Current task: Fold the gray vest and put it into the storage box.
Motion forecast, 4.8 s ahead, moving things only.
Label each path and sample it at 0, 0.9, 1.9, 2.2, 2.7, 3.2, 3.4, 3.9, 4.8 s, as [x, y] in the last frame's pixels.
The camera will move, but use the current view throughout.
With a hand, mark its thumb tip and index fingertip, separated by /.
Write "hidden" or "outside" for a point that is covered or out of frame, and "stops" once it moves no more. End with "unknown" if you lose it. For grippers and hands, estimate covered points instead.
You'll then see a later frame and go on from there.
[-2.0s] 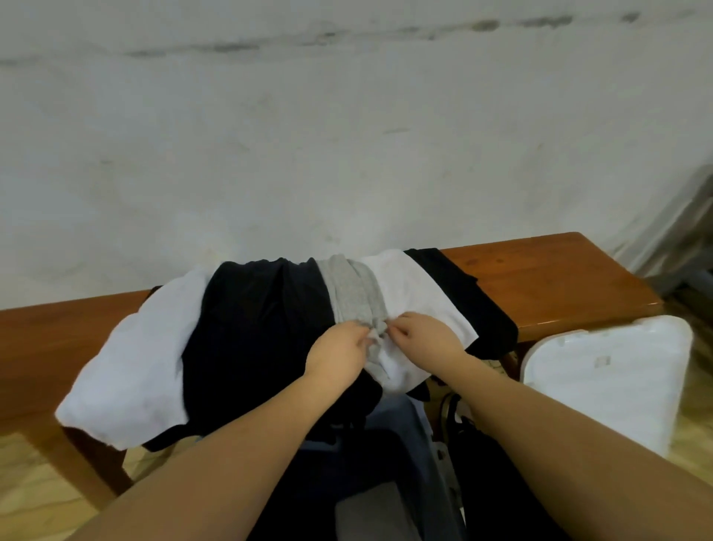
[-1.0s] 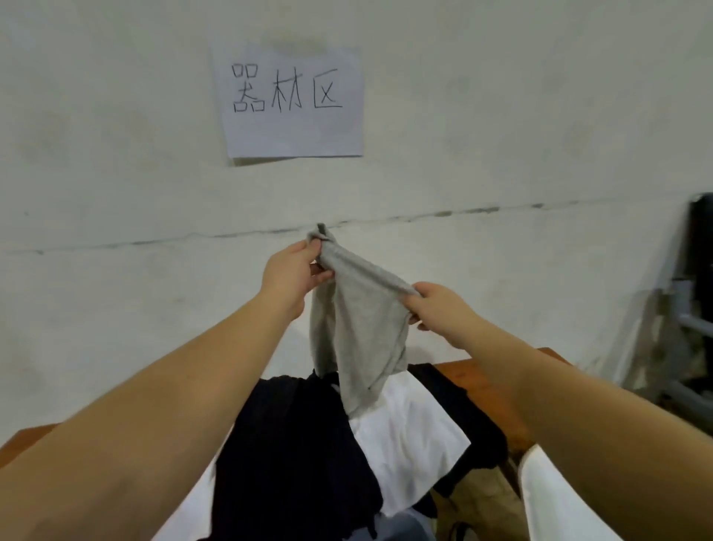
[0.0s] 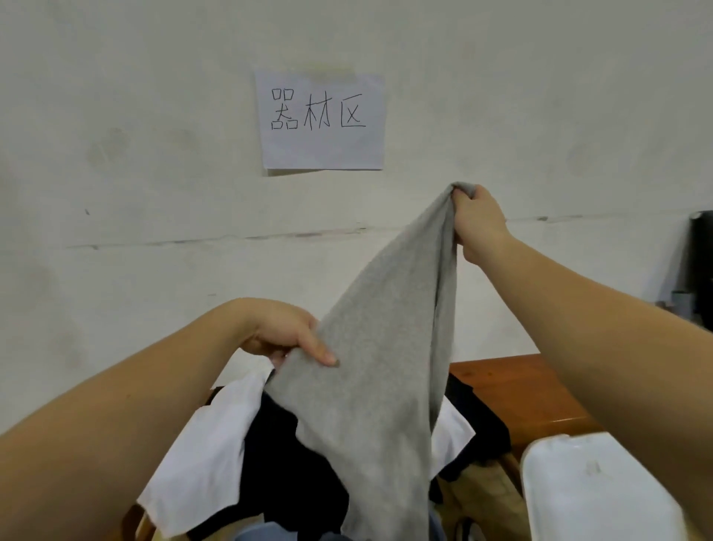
gray vest: [384, 368] [401, 381] [329, 421] [322, 398] [317, 430] [315, 440] [306, 414] [297, 374] [308, 396]
left hand: [333, 364]/[338, 366] [380, 364]/[384, 361] [318, 270]/[330, 273] [272, 262]/[284, 266] [227, 301]/[234, 297] [261, 319]/[276, 326] [275, 313]/[284, 336] [277, 383]/[273, 406] [195, 169]/[196, 154]
right hand: [455, 186]/[447, 190] [407, 197]/[397, 196] [339, 360]/[347, 353] [368, 399]/[381, 410] [421, 420]/[428, 415] [357, 299]/[350, 292] [346, 257]/[339, 248] [350, 231]/[347, 217] [401, 206]/[390, 179]

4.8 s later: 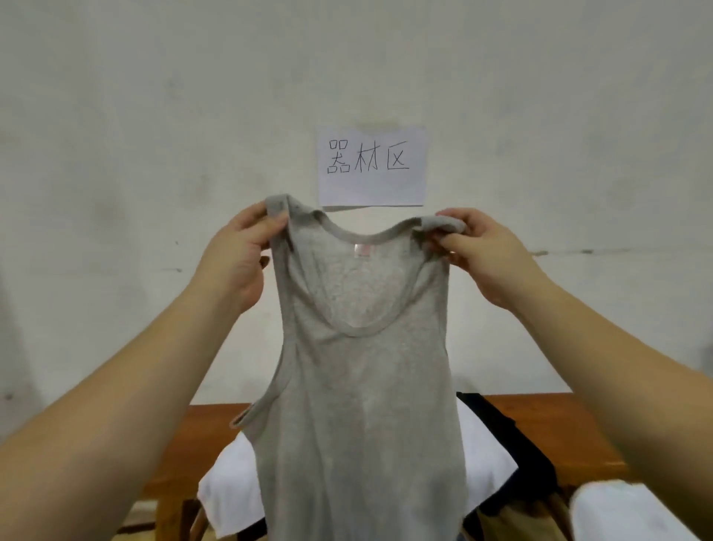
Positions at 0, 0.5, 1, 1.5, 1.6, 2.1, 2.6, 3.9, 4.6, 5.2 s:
gray vest: [362, 396] [386, 447] [379, 468] [372, 488] [369, 505] [350, 519] [345, 511] [379, 507] [362, 533] [368, 505]
left hand: [285, 213]/[285, 202] [307, 294]/[304, 289] [324, 327]/[323, 309] [367, 379]/[374, 375] [361, 385]/[368, 383] [315, 386]/[326, 390] [297, 376]/[309, 377] [372, 538]/[342, 475] [284, 431]/[281, 436] [232, 430]/[227, 421]
right hand: [442, 240]/[433, 219] [447, 282]/[439, 286] [434, 316]/[430, 322] [373, 366]/[373, 369] [375, 386]/[376, 381] outside [422, 488]/[423, 498] [399, 440]/[378, 437] [473, 440]/[465, 446] [485, 425]/[482, 425]

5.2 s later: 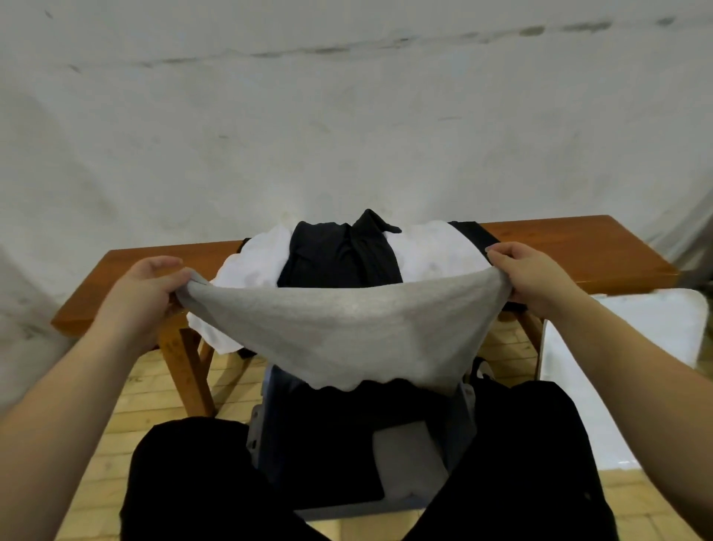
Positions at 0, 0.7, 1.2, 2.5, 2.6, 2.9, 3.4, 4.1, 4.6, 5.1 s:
gray vest: [356, 329] [359, 324] [347, 283] [368, 323] [357, 313] [379, 288] [337, 283] [352, 260] [368, 227] [352, 239]
left hand: [191, 266]/[184, 257] [212, 271]/[212, 276] [162, 194]/[177, 202] [354, 196]/[360, 197] [321, 184]/[321, 184] [336, 295]/[325, 277] [276, 190]/[286, 187] [263, 162]/[285, 163] [288, 105]/[298, 107] [301, 159]/[306, 155]
right hand: [491, 249]/[485, 249] [502, 251]/[504, 257] [522, 193]/[495, 193] [341, 214]/[349, 205] [344, 191]/[358, 185] [371, 162]/[385, 164] [423, 218]/[414, 190] [429, 173]/[439, 172] [441, 101]/[448, 104] [406, 162]/[408, 164]

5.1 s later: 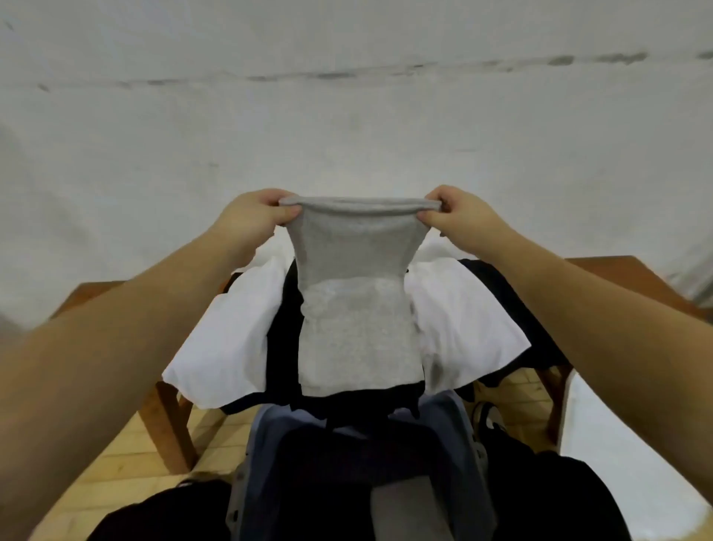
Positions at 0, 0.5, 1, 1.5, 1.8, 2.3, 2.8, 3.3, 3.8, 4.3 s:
gray vest: [356, 301] [358, 343] [357, 347] [364, 351] [377, 357] [402, 436] [364, 488] [331, 500] [326, 535] [325, 481]
left hand: [299, 209]/[305, 203] [299, 397]/[308, 385] [322, 368]/[316, 372] [327, 359]/[331, 354] [344, 341]/[351, 335] [332, 379]/[349, 385] [322, 468]/[325, 471] [296, 497]/[294, 499] outside [290, 482]/[293, 485]
right hand: [422, 213]/[424, 215] [426, 396]/[415, 383] [404, 358]/[413, 358] [404, 371]/[407, 376] [419, 373]/[401, 391] [424, 407]/[407, 413] [400, 487]/[400, 499] [371, 503]/[367, 499] outside [362, 486]/[355, 483]

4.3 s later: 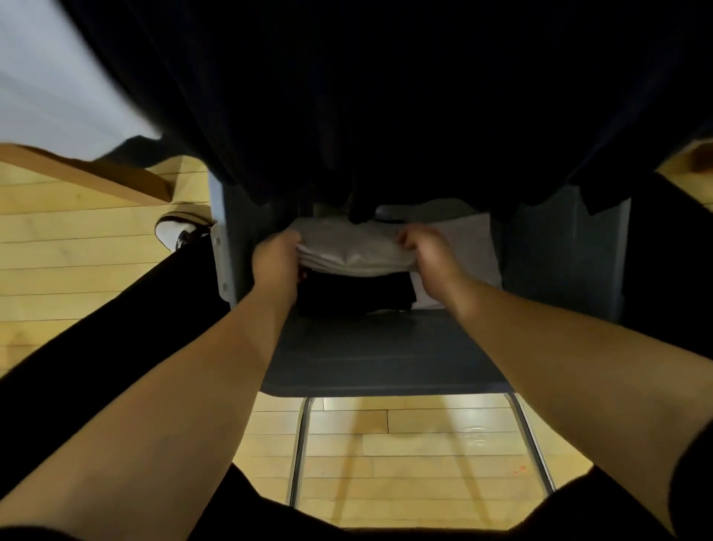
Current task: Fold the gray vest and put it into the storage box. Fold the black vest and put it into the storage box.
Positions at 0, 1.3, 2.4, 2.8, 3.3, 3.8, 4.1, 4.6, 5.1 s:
gray vest: [352, 245] [365, 293] [378, 316] stops
black vest: [379, 100] [379, 100] [379, 100] [379, 100] [379, 100] outside outside hidden hidden
left hand: [299, 239]/[303, 243] [345, 274]/[340, 276] outside outside unknown
right hand: [405, 241]/[397, 240] [412, 296]/[413, 291] outside outside unknown

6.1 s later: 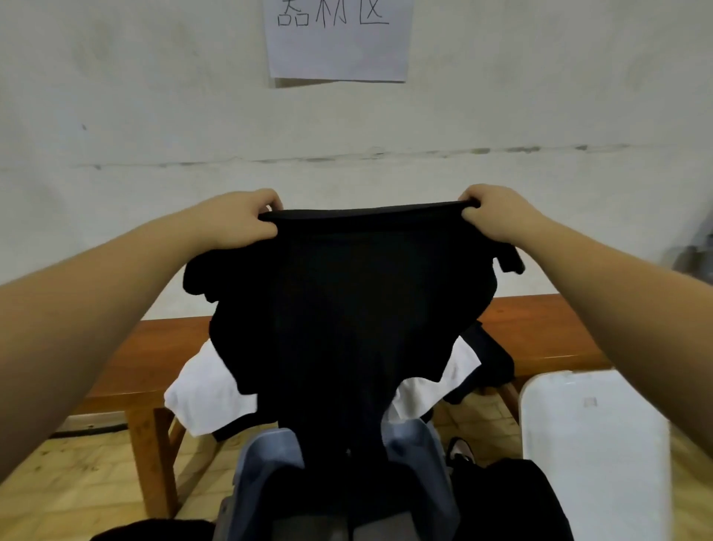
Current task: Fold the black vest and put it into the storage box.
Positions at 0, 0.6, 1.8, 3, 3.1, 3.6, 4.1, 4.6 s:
black vest: [351, 318] [338, 303] [296, 301] [341, 373] [338, 373] [340, 371] [339, 401] [340, 389]
left hand: [274, 229]/[280, 219] [297, 187]/[302, 202] [265, 182]/[278, 186] [335, 349]/[334, 355] [328, 338]/[324, 356] [301, 339]/[305, 340] [264, 313]/[258, 320] [250, 284]/[255, 275]
right hand: [468, 208]/[459, 206] [417, 194]/[406, 191] [371, 420]/[370, 412] [367, 231]/[359, 214] [364, 225]/[356, 206] [377, 240]/[366, 226] [412, 239]/[403, 241] [416, 252]/[409, 259]

